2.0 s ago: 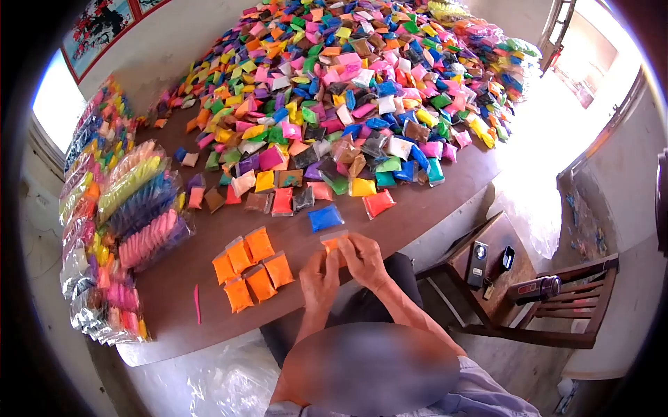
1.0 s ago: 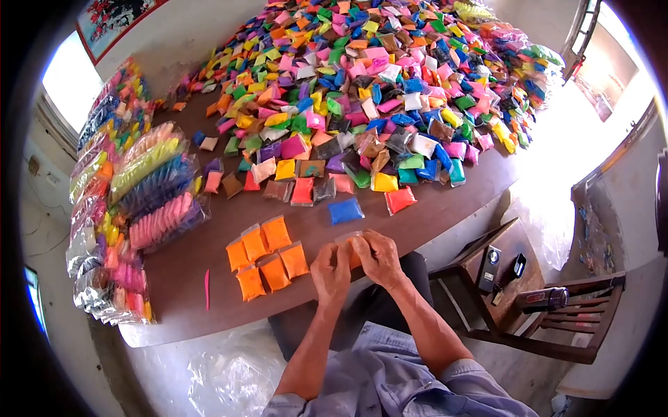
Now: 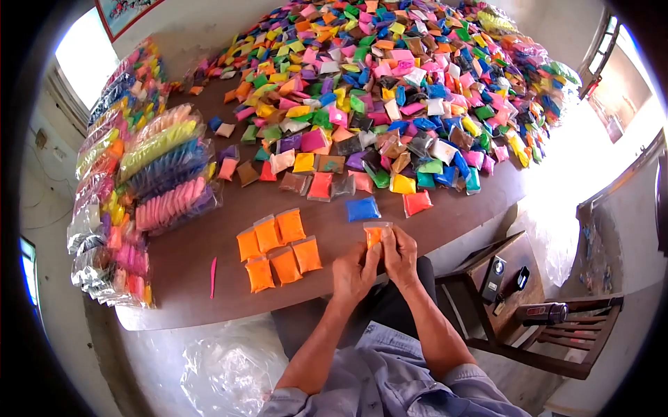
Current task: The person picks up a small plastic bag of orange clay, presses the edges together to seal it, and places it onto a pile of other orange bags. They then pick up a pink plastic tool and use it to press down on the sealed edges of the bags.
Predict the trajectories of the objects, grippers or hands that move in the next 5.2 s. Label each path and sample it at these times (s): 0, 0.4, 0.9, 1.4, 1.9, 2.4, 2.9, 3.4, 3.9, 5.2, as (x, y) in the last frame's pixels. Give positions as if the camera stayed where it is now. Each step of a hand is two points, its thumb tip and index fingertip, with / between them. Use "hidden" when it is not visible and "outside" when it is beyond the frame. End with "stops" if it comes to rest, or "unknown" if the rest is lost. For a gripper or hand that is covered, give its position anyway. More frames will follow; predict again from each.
small bag of orange clay: (376, 238) (372, 238) (369, 243) (367, 247) (367, 249) (369, 251) (372, 245) (372, 243) (372, 237) (363, 233)
left hand: (375, 247)/(370, 253) (373, 247)/(367, 254) (368, 245)/(363, 252) (362, 244)/(360, 247) (362, 243)/(359, 247) (360, 242)/(361, 244) (366, 242)/(365, 244) (371, 243)/(367, 245) (372, 244)/(366, 252) (361, 235)/(357, 241)
right hand: (386, 230)/(380, 237) (383, 229)/(377, 239) (379, 234)/(380, 243) (375, 237)/(377, 244) (375, 238)/(378, 245) (376, 239)/(379, 246) (379, 236)/(381, 243) (381, 231)/(379, 239) (384, 225)/(377, 233) (377, 218)/(370, 218)

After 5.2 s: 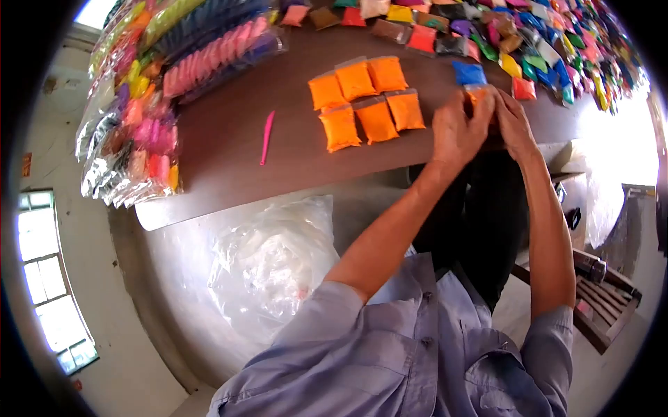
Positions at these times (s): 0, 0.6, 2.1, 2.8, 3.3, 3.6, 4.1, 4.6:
small bag of orange clay: (477, 98) (481, 111) (486, 114) (490, 103) (494, 103) (493, 104) stops
left hand: (485, 97)/(473, 104) (479, 94)/(471, 106) (486, 103)/(475, 108) (496, 108)/(481, 118) (494, 112)/(480, 122) (495, 110)/(479, 120) (494, 107)/(480, 118) (490, 105)/(479, 113)
right hand: (494, 88)/(479, 88) (483, 90)/(472, 90) (499, 100)/(488, 103) (505, 97)/(491, 102) (509, 96)/(497, 102) (504, 99)/(495, 102) (501, 104)/(494, 102) (499, 105)/(492, 102)

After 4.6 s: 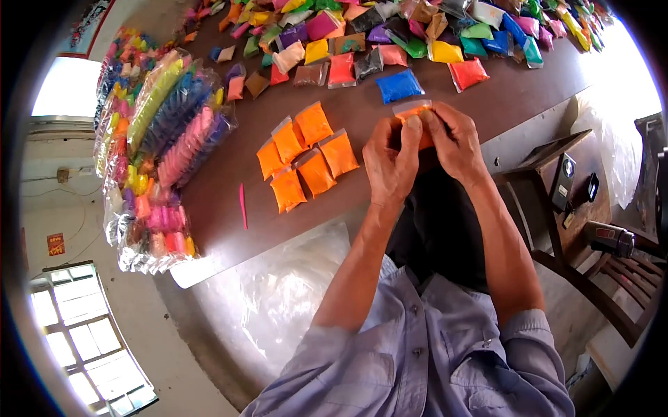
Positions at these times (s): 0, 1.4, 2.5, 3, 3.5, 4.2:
small bag of orange clay: (417, 121) (413, 137) (411, 139) (415, 128) (416, 120) (412, 127)

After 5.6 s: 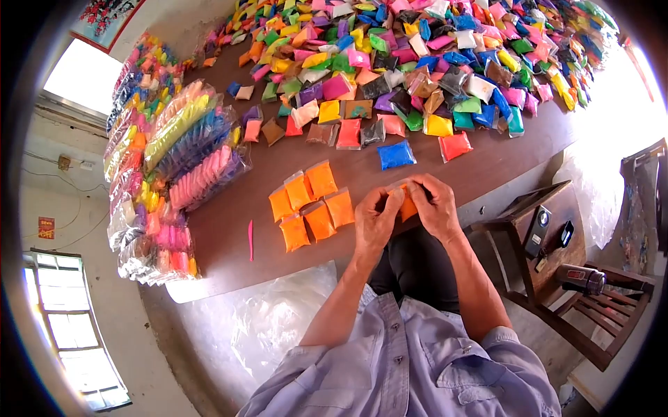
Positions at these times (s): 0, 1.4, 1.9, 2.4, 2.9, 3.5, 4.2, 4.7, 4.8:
small bag of orange clay: (406, 202) (401, 194) (404, 193) (403, 196) (425, 207) (447, 212) stops
pink plastic tool: (250, 240) (250, 240) (250, 240) (250, 240) (250, 240) (248, 238) (235, 235) (240, 240) (243, 243)
left hand: (397, 192)/(398, 193) (403, 194)/(399, 196) (407, 197)/(398, 204) (400, 194)/(400, 198) (351, 220)/(343, 210) (249, 244)/(246, 246) (232, 237)/(231, 234) (237, 242)/(238, 238) (240, 247)/(240, 243)
right hand: (411, 187)/(409, 182) (412, 189)/(411, 182) (414, 188)/(412, 179) (412, 192)/(410, 183) (434, 201)/(435, 191) (456, 204)/(458, 196) (458, 209)/(459, 203) stops

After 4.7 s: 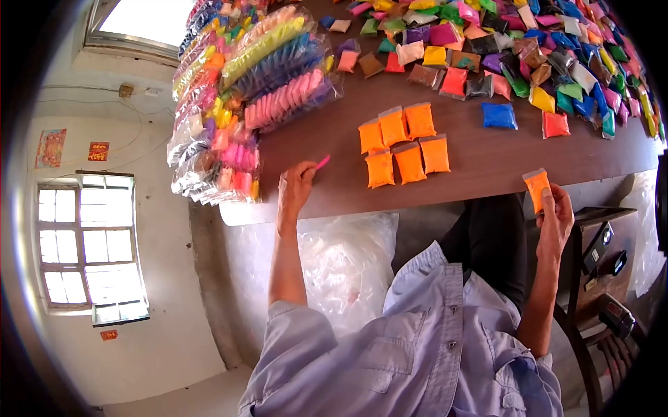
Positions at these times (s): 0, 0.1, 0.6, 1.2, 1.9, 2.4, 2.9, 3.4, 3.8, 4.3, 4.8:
small bag of orange clay: (538, 190) (537, 189) (538, 188) (536, 188) (537, 192) (545, 197) (552, 200) (550, 204) (558, 223) (555, 240) (554, 243)
pink plastic tool: (316, 168) (319, 171) (344, 238) (325, 206) (478, 200) (546, 162) (553, 185) (543, 173) (511, 150) (534, 161) (546, 179)
left hand: (313, 169)/(314, 165) (314, 175)/(315, 171) (340, 235)/(339, 235) (320, 211)/(317, 214) (470, 207)/(468, 202) (545, 166)/(541, 165) (549, 182)/(543, 180) (541, 179)/(536, 180) (510, 155)/(507, 154) (537, 171)/(534, 168) (541, 186)/(538, 183)
right hand: (548, 188)/(547, 184) (548, 188)/(547, 184) (549, 188)/(548, 182) (546, 187)/(545, 181) (545, 195)/(545, 189) (551, 200)/(551, 196) (556, 200)/(555, 198) (557, 206)/(556, 205) (567, 223)/(564, 221) (564, 240)/(560, 239) (562, 243)/(558, 242)

